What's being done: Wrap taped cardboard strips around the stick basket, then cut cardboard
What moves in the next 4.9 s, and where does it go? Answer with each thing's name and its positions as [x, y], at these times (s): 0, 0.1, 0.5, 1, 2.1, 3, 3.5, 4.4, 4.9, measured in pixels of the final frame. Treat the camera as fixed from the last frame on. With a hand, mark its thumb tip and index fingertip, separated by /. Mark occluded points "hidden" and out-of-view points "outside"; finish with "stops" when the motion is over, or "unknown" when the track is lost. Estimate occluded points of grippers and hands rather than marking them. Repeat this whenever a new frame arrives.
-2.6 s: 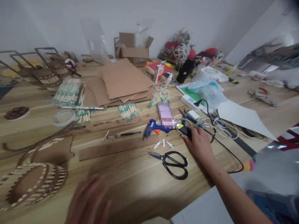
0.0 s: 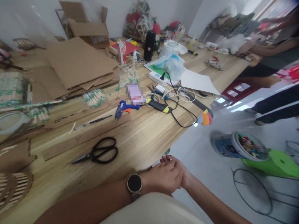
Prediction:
black scissors: [97, 152] [97, 152] [97, 152] [106, 149] [98, 150] [99, 154] [100, 152] [73, 115] [66, 118]
long cardboard strip: [72, 115] [72, 115] [72, 115] [72, 115] [70, 115] [55, 107] outside [144, 139] [103, 150]
left hand: [182, 185]/[180, 172] [178, 182]/[177, 174] [128, 167]/[136, 158] [115, 164]/[119, 147] [115, 159]/[115, 148] [103, 161]/[101, 149] [111, 161]/[109, 153] [83, 117]/[83, 113] [88, 172]/[96, 160]

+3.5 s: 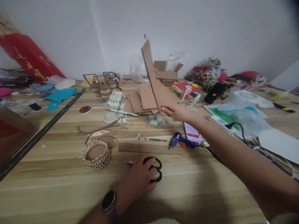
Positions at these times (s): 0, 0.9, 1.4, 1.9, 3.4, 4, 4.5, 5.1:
black scissors: [149, 168] [140, 127] [136, 127] stops
long cardboard strip: [154, 84] [220, 189] [167, 172] [164, 156] [154, 162] [154, 162] [153, 174] [151, 173]
shorter cardboard strip: [149, 148] [149, 148] [149, 148] [149, 148] [150, 143] [151, 156] [163, 168] [165, 164]
left hand: [155, 185]/[154, 175] [145, 131]/[145, 129] [134, 179]/[142, 173] [134, 161]/[140, 155] [129, 150]/[132, 145] [127, 159]/[127, 162] [121, 178]/[129, 172] [136, 171]/[141, 166]
right hand: [162, 108]/[160, 111] [196, 184]/[205, 193] [175, 177]/[171, 164] [179, 156]/[175, 149] [173, 145]/[171, 144] [175, 159]/[169, 148] [204, 169]/[195, 159] [192, 166]/[186, 158]

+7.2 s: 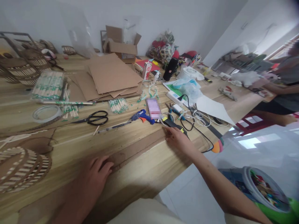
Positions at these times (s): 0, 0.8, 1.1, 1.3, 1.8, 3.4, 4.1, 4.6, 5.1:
long cardboard strip: [117, 163] [119, 161] [120, 159] [120, 159] [119, 158] [126, 155] [115, 160] [104, 164] [73, 114]
shorter cardboard strip: [135, 148] [138, 147] [137, 146] [136, 146] [136, 146] [140, 145] [136, 145] [133, 145] [114, 100]
large cardboard sheet: hidden hidden hidden hidden hidden hidden [116, 93] [107, 87] [96, 73]
stack of cardboard sheets: [112, 75] [112, 75] [112, 75] [112, 75] [112, 75] [112, 75] [112, 75] [114, 71] [106, 64]
left hand: [107, 168]/[112, 166] [113, 162]/[118, 161] [113, 163]/[119, 160] [111, 164]/[119, 161] [109, 166]/[118, 161] [120, 162]/[124, 155] unknown
right hand: [169, 138]/[163, 128] [166, 134]/[159, 131] [166, 134]/[158, 129] [167, 134]/[158, 129] [167, 134]/[158, 129] [166, 132]/[156, 130] [128, 102]/[128, 98] [127, 92]/[127, 89] [122, 78]/[122, 73]

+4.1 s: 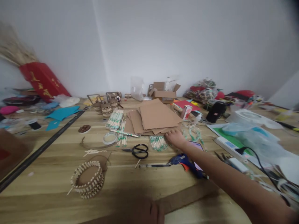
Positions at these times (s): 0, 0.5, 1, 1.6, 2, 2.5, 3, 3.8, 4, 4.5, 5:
long cardboard strip: [153, 211] [144, 210] [135, 148] [142, 136] [118, 138] stops
shorter cardboard strip: [179, 202] [177, 200] [166, 145] [160, 132] [158, 135] stops
large cardboard sheet: [156, 129] [150, 124] [146, 114] [146, 110] [137, 112] [149, 130] [154, 153] [165, 149] [164, 151] [165, 149] [163, 180]
black pen: [155, 166] [155, 166] [155, 166] [155, 166] [159, 167] [158, 197] [166, 196] [184, 194] [183, 196] [183, 193] outside
smartphone with lit screen: [197, 154] [197, 154] [197, 154] [197, 154] [197, 154] [197, 154] [197, 154] [202, 166] [204, 166] [205, 164] [203, 149]
stack of cardboard sheets: [158, 115] [159, 113] [154, 108] [153, 102] [155, 106] [158, 110] stops
right hand: [167, 140]/[167, 136] [168, 131]/[168, 128] [165, 120]/[165, 115] [173, 107]/[169, 106] [190, 113]/[185, 110] [221, 147]/[207, 139] [216, 172]/[200, 162] [203, 172]/[203, 167] [192, 171]/[195, 170] [192, 165]/[197, 169] [202, 165]/[202, 158]

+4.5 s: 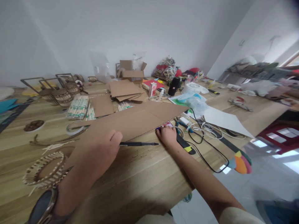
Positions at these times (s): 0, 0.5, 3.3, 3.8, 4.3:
shorter cardboard strip: [126, 112] [126, 112] [125, 106] [123, 152] [129, 167]
large cardboard sheet: [131, 121] [132, 146] [120, 151] stops
black pen: [138, 144] [141, 188] hidden [93, 167] [152, 169]
smartphone with lit screen: [166, 126] [164, 116] [164, 119] stops
left hand: [109, 141]/[111, 146] [117, 174]/[121, 179] unknown
right hand: [157, 130]/[161, 132] [163, 127]/[164, 122] [143, 104]/[140, 102] [153, 144]/[148, 141] [147, 177]/[143, 175]

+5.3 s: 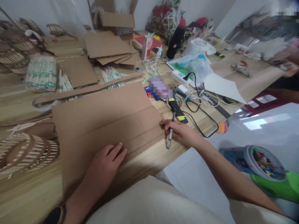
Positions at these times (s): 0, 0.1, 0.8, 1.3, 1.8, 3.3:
left hand: [117, 156]/[124, 151] [117, 157]/[124, 151] [104, 171]/[108, 162] [103, 173]/[108, 162] [97, 175]/[102, 165] [90, 183]/[101, 174]
right hand: [167, 131]/[166, 133] [168, 131]/[166, 133] [169, 130]/[166, 131] [170, 131]/[166, 132] [170, 132]/[166, 131] [173, 131]/[165, 131]

